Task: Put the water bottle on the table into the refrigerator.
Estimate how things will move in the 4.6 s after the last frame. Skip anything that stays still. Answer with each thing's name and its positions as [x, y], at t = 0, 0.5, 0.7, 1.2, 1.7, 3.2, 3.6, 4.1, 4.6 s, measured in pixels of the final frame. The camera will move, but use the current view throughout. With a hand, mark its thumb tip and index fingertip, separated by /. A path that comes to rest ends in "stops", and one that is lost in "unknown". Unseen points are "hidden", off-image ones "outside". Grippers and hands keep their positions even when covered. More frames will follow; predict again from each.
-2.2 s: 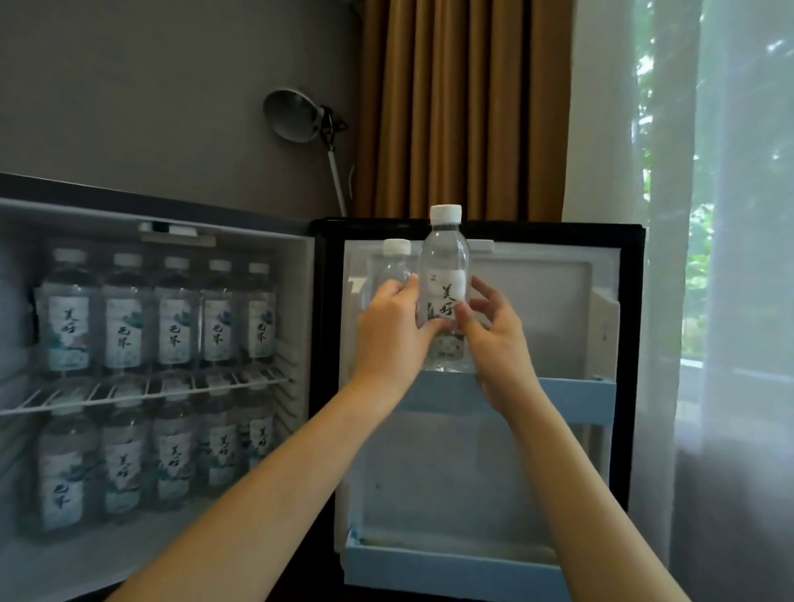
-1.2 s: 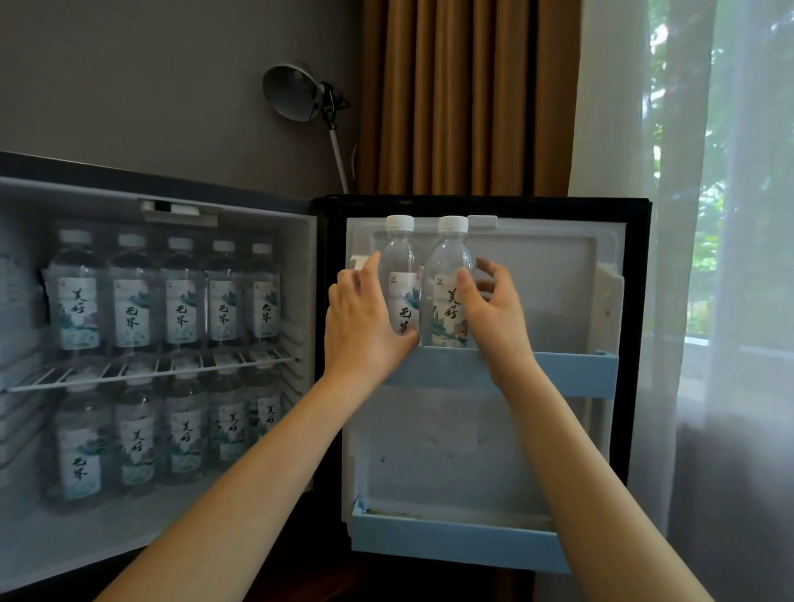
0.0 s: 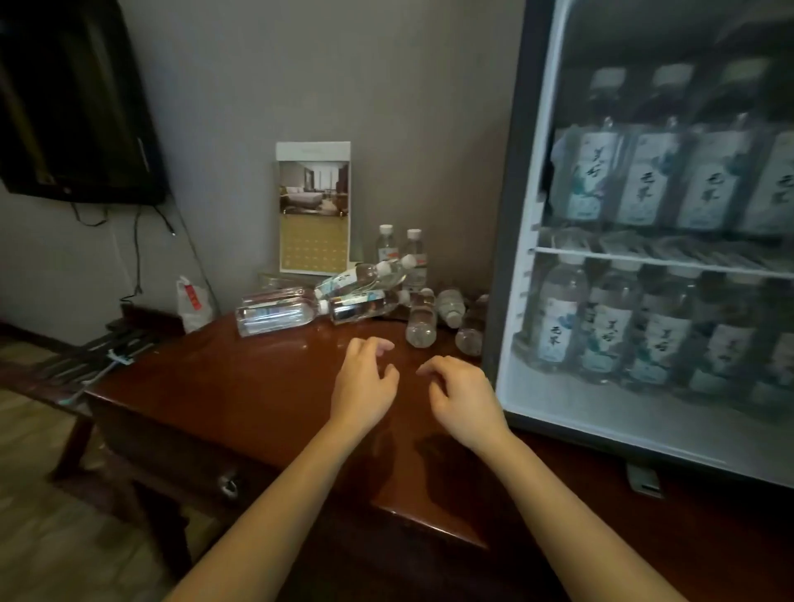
clear water bottle with white cap: [422, 320] [422, 320] [421, 312] [394, 336] [382, 338] hidden hidden hidden hidden
left hand: [390, 364]/[393, 345] [380, 352]/[380, 339] [380, 348]/[381, 336] [375, 330]/[378, 336] [382, 329]/[375, 341] unknown
right hand: [433, 378]/[415, 369] [403, 319]/[442, 313] [404, 325]/[437, 323] [387, 343]/[391, 340] [385, 371]/[397, 330] unknown

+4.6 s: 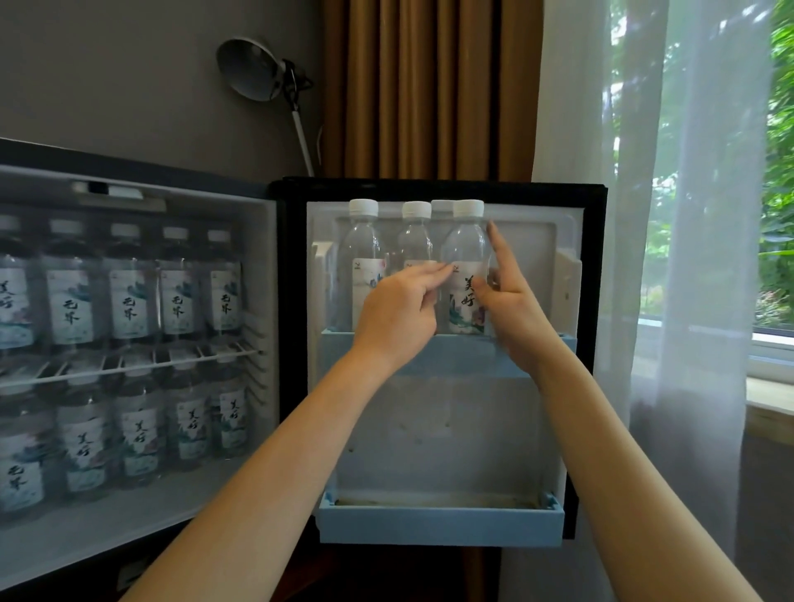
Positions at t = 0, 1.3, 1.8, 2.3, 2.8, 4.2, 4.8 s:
left hand: [427, 288]/[450, 259] [128, 433]/[162, 411] outside outside outside outside outside
right hand: [471, 279]/[481, 219] [236, 391]/[213, 389] outside outside outside outside outside

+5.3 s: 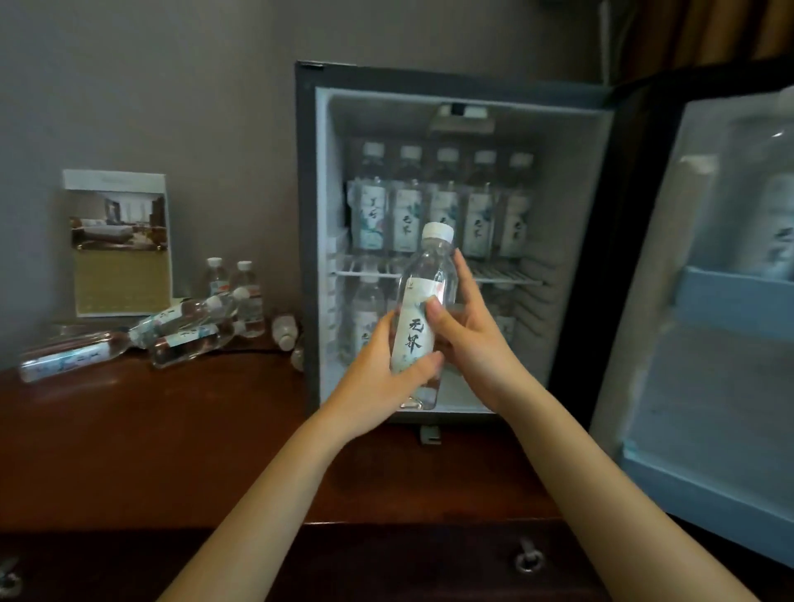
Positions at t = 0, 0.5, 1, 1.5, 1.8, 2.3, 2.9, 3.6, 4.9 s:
clear water bottle with white cap: [422, 317] [752, 207] outside outside outside outside stops
left hand: [445, 355]/[423, 306] outside/[725, 182] outside outside outside outside [594, 286]/[613, 277] [215, 379]/[230, 371] [85, 369]/[44, 361]
right hand: [422, 301]/[452, 246] [752, 214]/outside outside outside outside outside [714, 279]/[685, 261] [272, 377]/[261, 382] [113, 359]/[133, 357]

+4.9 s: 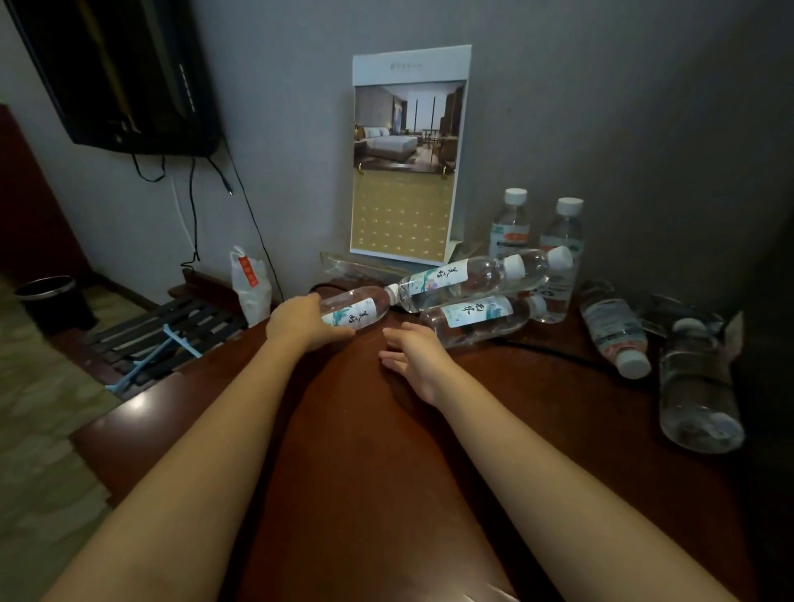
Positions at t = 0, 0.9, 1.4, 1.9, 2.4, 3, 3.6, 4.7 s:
clear water bottle with white cap: [349, 312] outside hidden hidden hidden hidden hidden hidden
left hand: [352, 329]/[317, 307] outside/[556, 568] unknown
right hand: [382, 332]/[399, 325] [656, 426]/[584, 435] unknown

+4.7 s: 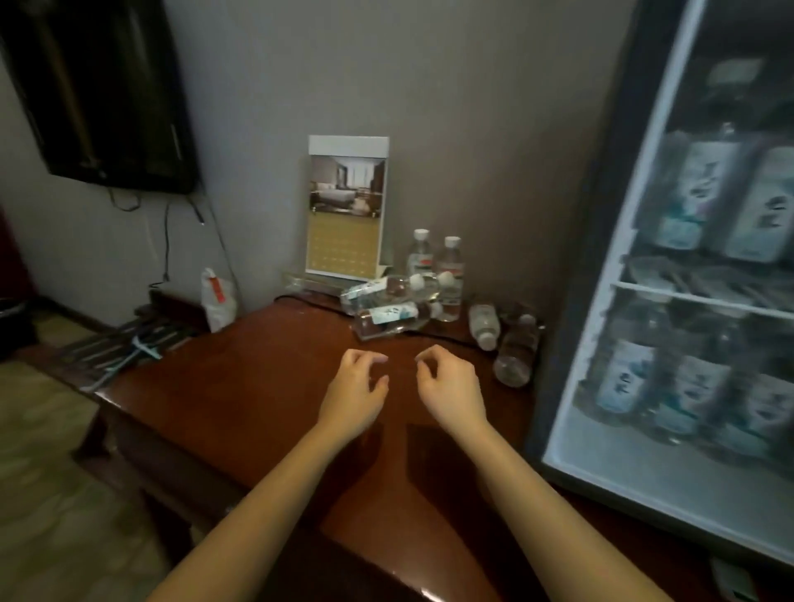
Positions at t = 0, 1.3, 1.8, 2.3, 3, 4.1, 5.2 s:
clear water bottle with white cap: [395, 319] [391, 356] [421, 418] [728, 520] hidden hidden hidden
left hand: [385, 376]/[387, 359] [382, 391]/[361, 366] [429, 493]/[394, 431] outside/[646, 500] unknown
right hand: [420, 364]/[414, 361] [395, 358]/[414, 342] [420, 410]/[451, 359] [693, 476]/[759, 373] unknown

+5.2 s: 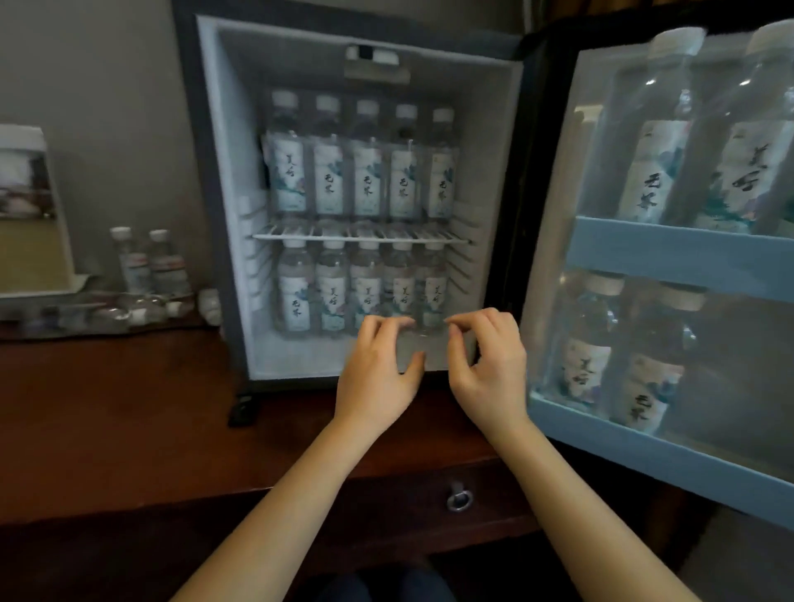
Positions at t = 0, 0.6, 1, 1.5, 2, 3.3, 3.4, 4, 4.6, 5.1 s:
clear water bottle with white cap: [77, 320] [77, 320] [77, 320] [70, 316] [58, 298] [523, 363] [603, 358] outside [766, 388] [748, 393]
left hand: [425, 349]/[414, 317] [64, 387]/[64, 382] [65, 359]/[57, 342] [84, 349]/[65, 327] [92, 328]/[44, 314] [542, 386]/[527, 320] [620, 393]/[590, 309] outside/[738, 302] [736, 422]/[705, 344] [624, 380]/[651, 356]
right hand: [457, 325]/[451, 327] [118, 368]/[112, 373] [125, 330]/[143, 313] [105, 324]/[121, 308] [20, 261]/[73, 267] [535, 352]/[534, 282] [608, 354]/[624, 275] outside [743, 405]/[778, 345] [724, 392]/[761, 338]

